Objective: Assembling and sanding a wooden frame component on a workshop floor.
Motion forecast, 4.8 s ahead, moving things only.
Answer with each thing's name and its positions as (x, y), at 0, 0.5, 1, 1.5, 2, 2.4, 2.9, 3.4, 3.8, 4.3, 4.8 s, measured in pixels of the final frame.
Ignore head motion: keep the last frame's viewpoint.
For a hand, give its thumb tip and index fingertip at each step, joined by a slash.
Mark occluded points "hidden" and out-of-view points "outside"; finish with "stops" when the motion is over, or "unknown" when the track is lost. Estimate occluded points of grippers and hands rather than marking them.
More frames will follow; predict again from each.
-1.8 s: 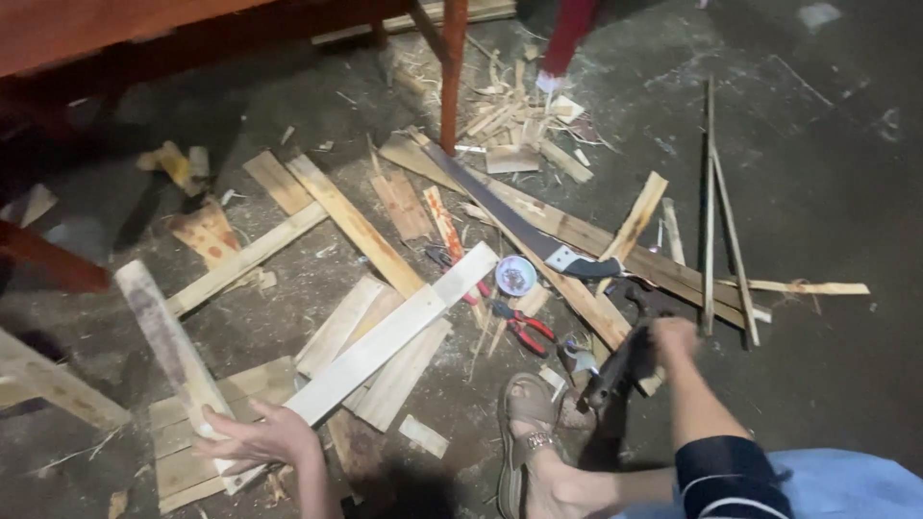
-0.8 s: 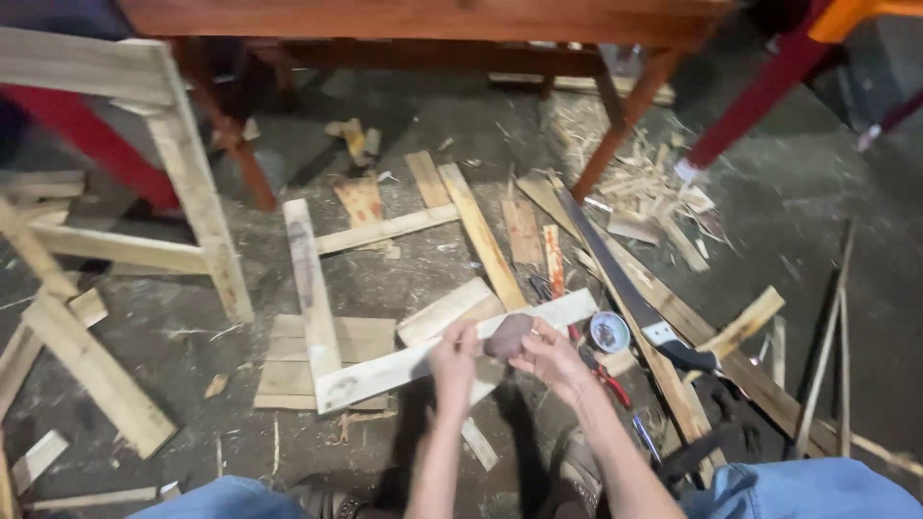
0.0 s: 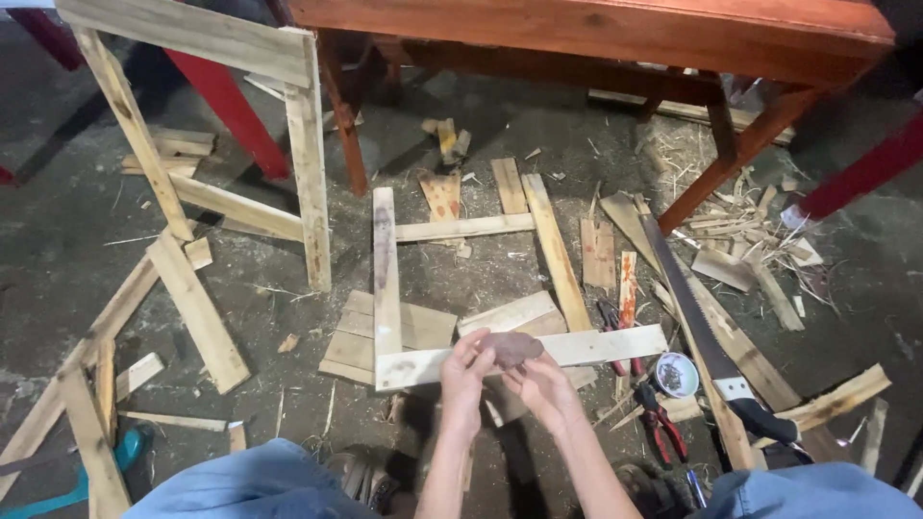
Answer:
wooden frame with wide pale rail: (469, 288) (469, 288) (469, 288) (469, 288) (469, 288) (469, 288) (484, 289) stops
piece of sandpaper: (512, 349) (525, 359) (682, 411) (671, 463) (655, 443) (608, 380) (553, 360) (593, 345) (552, 350) (557, 351) (596, 345)
left hand: (494, 352)/(491, 329) (474, 348)/(472, 336) (437, 390)/(423, 395) (489, 389)/(477, 385) (474, 370)/(461, 366) (474, 409)/(470, 390) (408, 380)/(408, 380) (424, 384)/(411, 373) (425, 383)/(411, 373) (418, 386)/(412, 376) (416, 386)/(410, 375)
right hand: (520, 362)/(516, 352) (521, 355)/(527, 337) (686, 402)/(700, 412) (677, 450)/(679, 455) (648, 435)/(658, 440) (596, 387)/(604, 369) (547, 376)/(540, 354) (581, 371)/(580, 347) (540, 359)/(534, 353) (565, 368)/(545, 337) (589, 346)/(586, 350)

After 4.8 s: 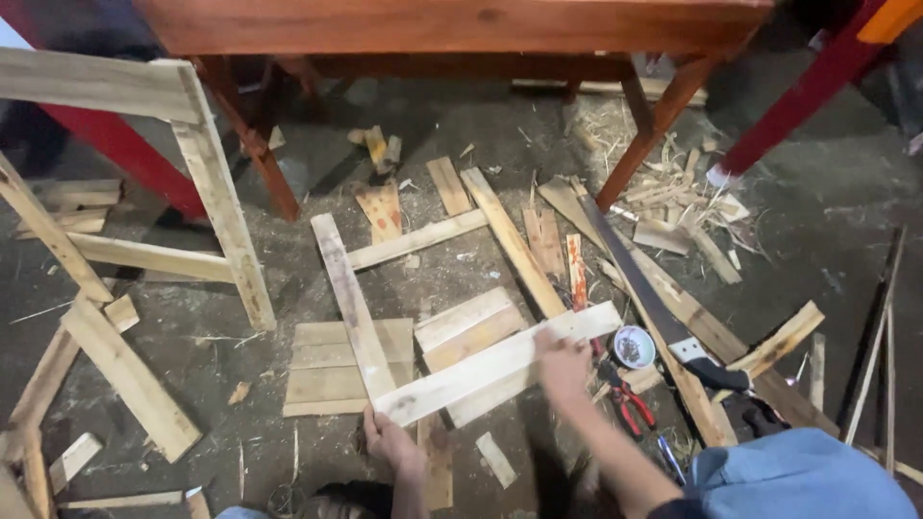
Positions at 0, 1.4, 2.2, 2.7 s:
piece of sandpaper: (551, 340) (466, 376) (478, 383) (477, 385)
right hand: (544, 343)/(542, 347) (463, 401)/(449, 375) (487, 403)/(466, 379) (484, 416)/(468, 380)

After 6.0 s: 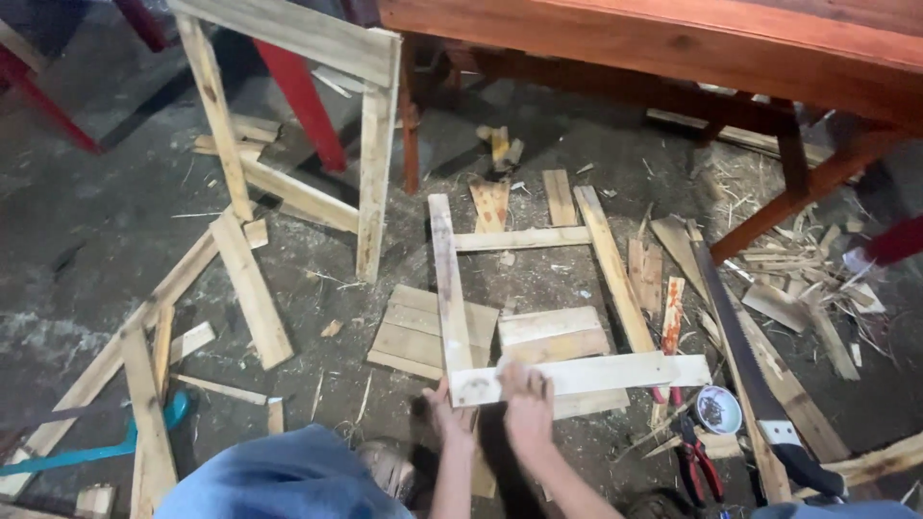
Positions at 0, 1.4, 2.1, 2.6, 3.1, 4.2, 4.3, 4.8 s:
piece of sandpaper: (516, 375) (565, 366) (560, 378) (642, 352) (624, 361) (603, 375) (592, 371) (641, 359)
left hand: (425, 390)/(447, 377) (513, 399)/(502, 364) (547, 424)/(551, 380) (552, 422)/(554, 376) (546, 430)/(548, 378) stops
right hand: (516, 410)/(498, 376) (578, 392)/(565, 385) (573, 404)/(560, 374) (633, 376)/(634, 357) (621, 386)/(625, 360) (603, 400)/(602, 387) (601, 399)/(593, 373) (633, 380)/(632, 364)

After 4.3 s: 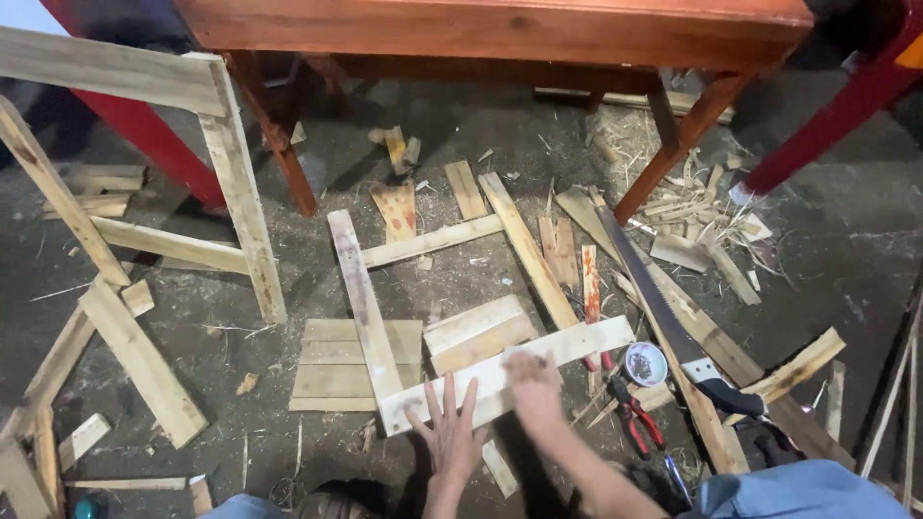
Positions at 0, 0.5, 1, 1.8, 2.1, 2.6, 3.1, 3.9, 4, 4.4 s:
wooden frame with wide pale rail: (454, 308) (456, 306) (443, 295) (426, 296) (425, 296) (429, 296) (413, 212) (409, 152) (410, 169) (389, 226)
piece of sandpaper: (522, 359) (565, 336) (613, 313) (557, 324) (549, 328) (597, 321) (620, 309) (607, 297) (599, 301) (574, 297)
left hand: (483, 430)/(473, 378) (482, 428)/(475, 376) (421, 397)/(418, 352) (459, 389)/(458, 355) (452, 390)/(458, 353) (441, 371)/(455, 330) (414, 209)/(417, 202) (392, 104)/(372, 77) (383, 108)/(365, 80) (362, 150)/(324, 127)
right hand: (535, 385)/(523, 360) (562, 358)/(558, 342) (618, 316)/(626, 311) (560, 352)/(549, 327) (555, 361)/(538, 327) (603, 325)/(601, 315) (628, 312)/(632, 298) (614, 301)/(615, 286) (607, 301)/(608, 286) (590, 302)/(589, 290)

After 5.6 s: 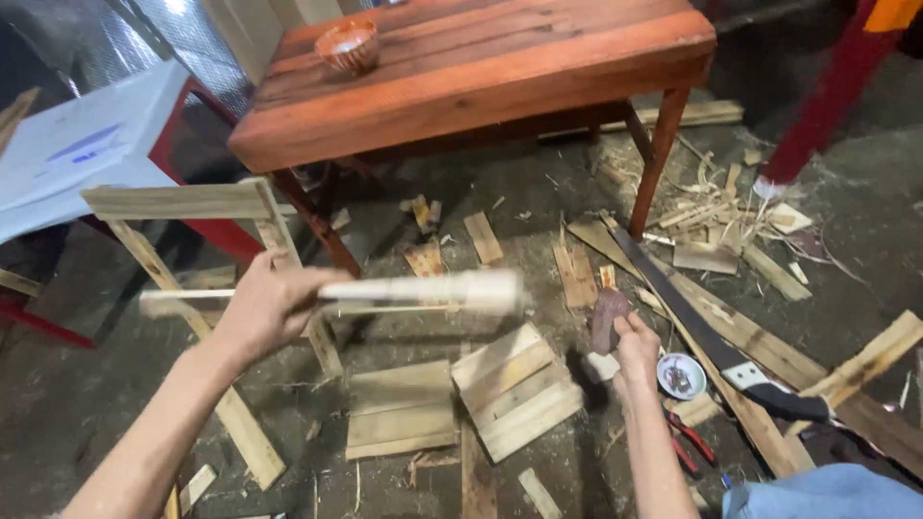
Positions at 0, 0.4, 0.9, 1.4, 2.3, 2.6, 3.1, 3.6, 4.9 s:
wooden frame with wide pale rail: (346, 300) (382, 361) (410, 388) (394, 391) (398, 392) (403, 400) (404, 396) (404, 391) (397, 390)
piece of sandpaper: (609, 317) (551, 337) (500, 380) (526, 400) (479, 398) (501, 371) (479, 419) (512, 386) (495, 333)
left hand: (323, 299)/(349, 281) (315, 397)/(322, 374) (396, 453)/(404, 428) (385, 456)/(397, 449) (390, 485)/(404, 464) (403, 476)/(419, 466) unknown
right hand: (616, 319)/(619, 308) (553, 341)/(561, 327) (537, 389)/(494, 387) (554, 424)/(504, 391) (496, 412)/(471, 412) (501, 385)/(494, 379) (495, 423)/(470, 427) (538, 413)/(505, 394) (488, 342)/(491, 354)

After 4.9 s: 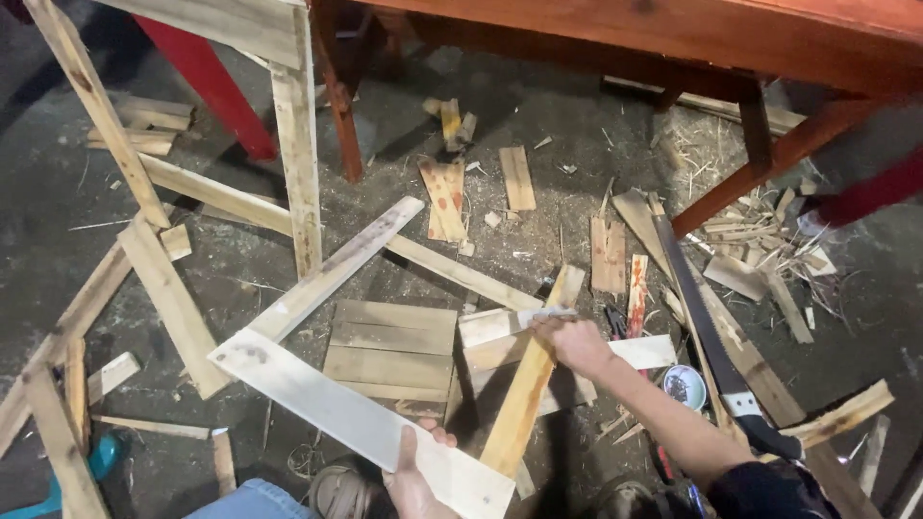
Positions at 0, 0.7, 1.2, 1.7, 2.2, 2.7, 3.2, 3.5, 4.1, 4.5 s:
wooden frame with wide pale rail: (418, 353) (445, 328) (519, 279) (572, 243) (597, 221) (578, 217) (565, 211) (562, 210) (570, 201) (586, 184)
piece of sandpaper: (548, 317) (605, 346) (608, 327) (687, 342) (588, 410) (548, 438) (624, 422) (628, 400) (677, 322) (664, 297)
left hand: (409, 429)/(414, 426) (407, 366)/(436, 369) (591, 232)/(514, 242) (657, 213)/(662, 158) (705, 245)/(686, 156) (680, 225)/(679, 153) (668, 222)/(677, 149) (662, 227)/(680, 143) (665, 217)/(633, 187) (666, 205)/(626, 180)
right hand: (539, 327)/(533, 338) (609, 350)/(620, 340) (623, 331)/(626, 323) (703, 348)/(704, 331) (595, 402)/(588, 376) (555, 429)/(556, 433) (656, 413)/(594, 387) (656, 382)/(613, 359) (673, 325)/(686, 313) (650, 304)/(680, 285)

